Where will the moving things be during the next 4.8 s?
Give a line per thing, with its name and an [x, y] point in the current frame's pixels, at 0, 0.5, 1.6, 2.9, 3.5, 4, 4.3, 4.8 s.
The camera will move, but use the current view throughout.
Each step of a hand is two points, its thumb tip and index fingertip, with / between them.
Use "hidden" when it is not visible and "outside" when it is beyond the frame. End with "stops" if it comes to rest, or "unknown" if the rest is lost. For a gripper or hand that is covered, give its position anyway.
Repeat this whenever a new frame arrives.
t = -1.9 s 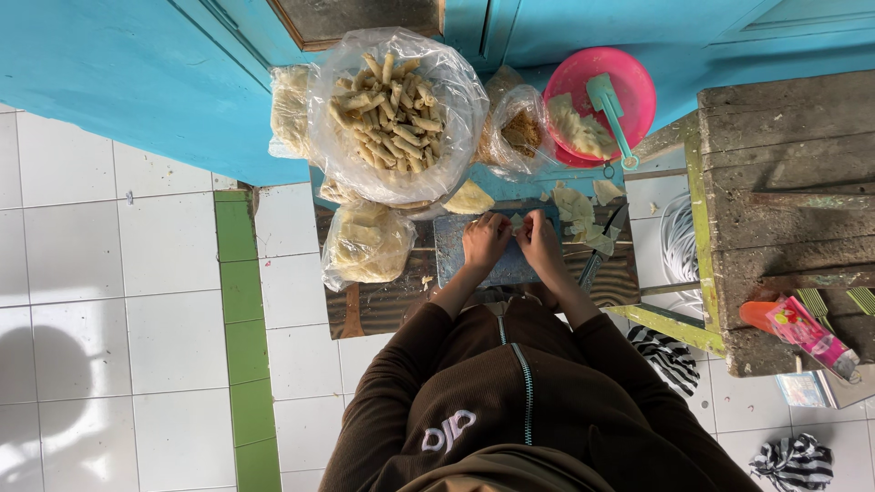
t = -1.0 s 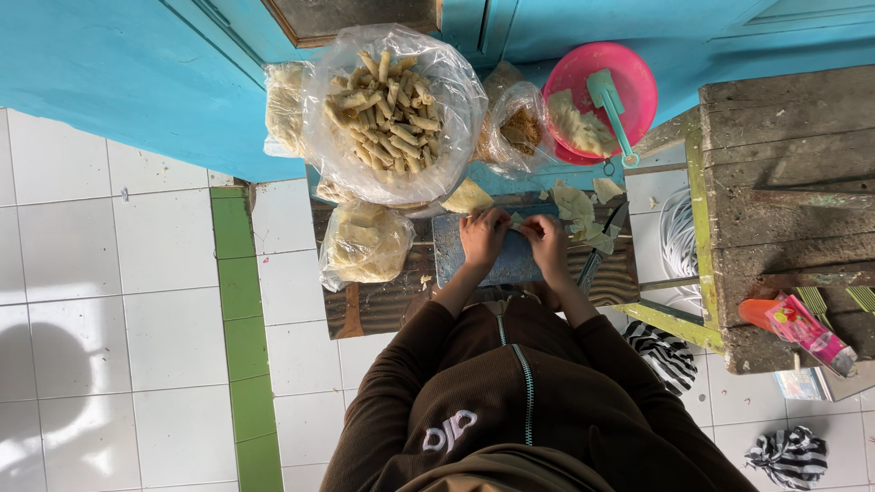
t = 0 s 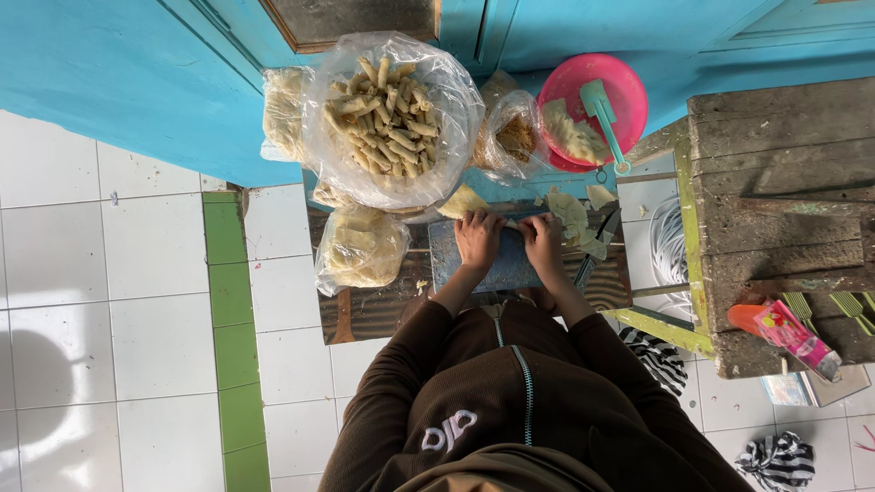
triangular pastry wrapper: hidden hidden hidden [503, 239] [524, 226] [501, 232] stops
triangular pastry wrapper: hidden hidden hidden [499, 236] [483, 232] [468, 234] [457, 231] [449, 227]
left hand: [504, 219]/[499, 219] [466, 220]/[459, 218] [455, 207]/[441, 201] [498, 222]/[506, 219] [469, 224]/[480, 222] [465, 224]/[471, 223] [464, 228]/[459, 227] [496, 253]/[481, 225]
right hand: [520, 223]/[523, 221] [531, 226]/[518, 208] [461, 202]/[460, 196] [503, 230]/[504, 226] [542, 209]/[538, 213] [513, 247]/[510, 224] [531, 219]/[531, 204] [547, 150]/[552, 116]

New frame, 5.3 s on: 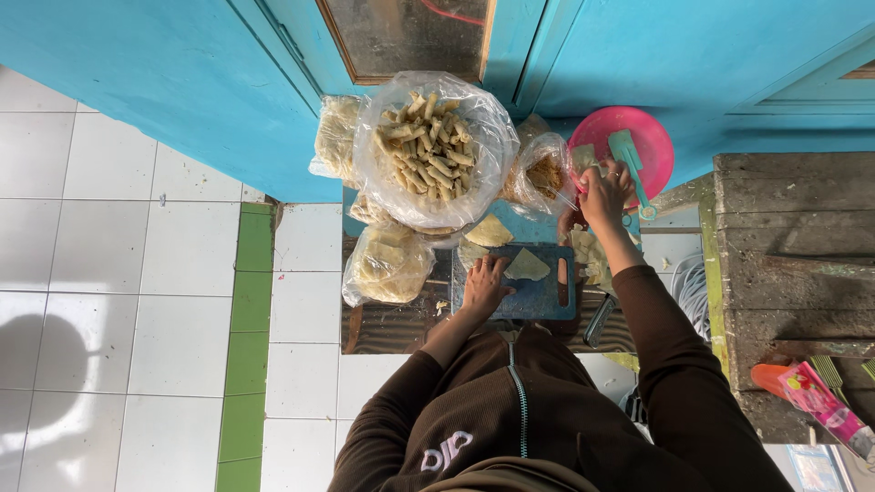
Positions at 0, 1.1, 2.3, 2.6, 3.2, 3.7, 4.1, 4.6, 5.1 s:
small metal spoon: hidden hidden hidden hidden [558, 189] [555, 193] [559, 199] [548, 276] [540, 284]
left hand: [514, 292]/[508, 257] [516, 271]/[505, 263] [513, 274]/[502, 261] [513, 273]/[503, 261] [520, 277]/[507, 258] [511, 275]/[499, 250] [517, 279]/[502, 253] [514, 283]/[501, 257] [516, 287]/[501, 258]
right hand: [578, 190]/[584, 172] [547, 267]/[535, 257] [542, 285]/[515, 264] [565, 283]/[535, 273] [565, 201]/[571, 191] [561, 198]/[562, 193] [571, 205]/[571, 200] [571, 285]/[566, 280] [562, 296]/[560, 289]

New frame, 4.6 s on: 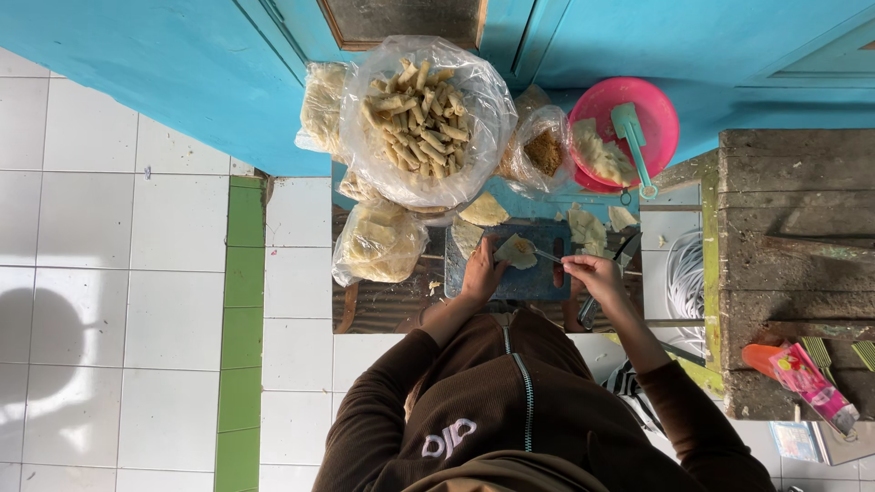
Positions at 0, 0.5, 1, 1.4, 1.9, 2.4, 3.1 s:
small metal spoon: [544, 254] [535, 263] [568, 181] hidden hidden hidden hidden
left hand: [510, 261]/[497, 234] [511, 265]/[496, 236] [504, 259]/[494, 235] [509, 262]/[499, 237] [500, 265]/[504, 256] [504, 265]/[507, 258] [507, 250]/[508, 246]
right hand: [566, 263]/[562, 258] [557, 275]/[555, 268] [583, 206]/[586, 199] [528, 227]/[541, 216] [515, 259]/[524, 243] [526, 270]/[527, 247] [517, 251]/[521, 240]

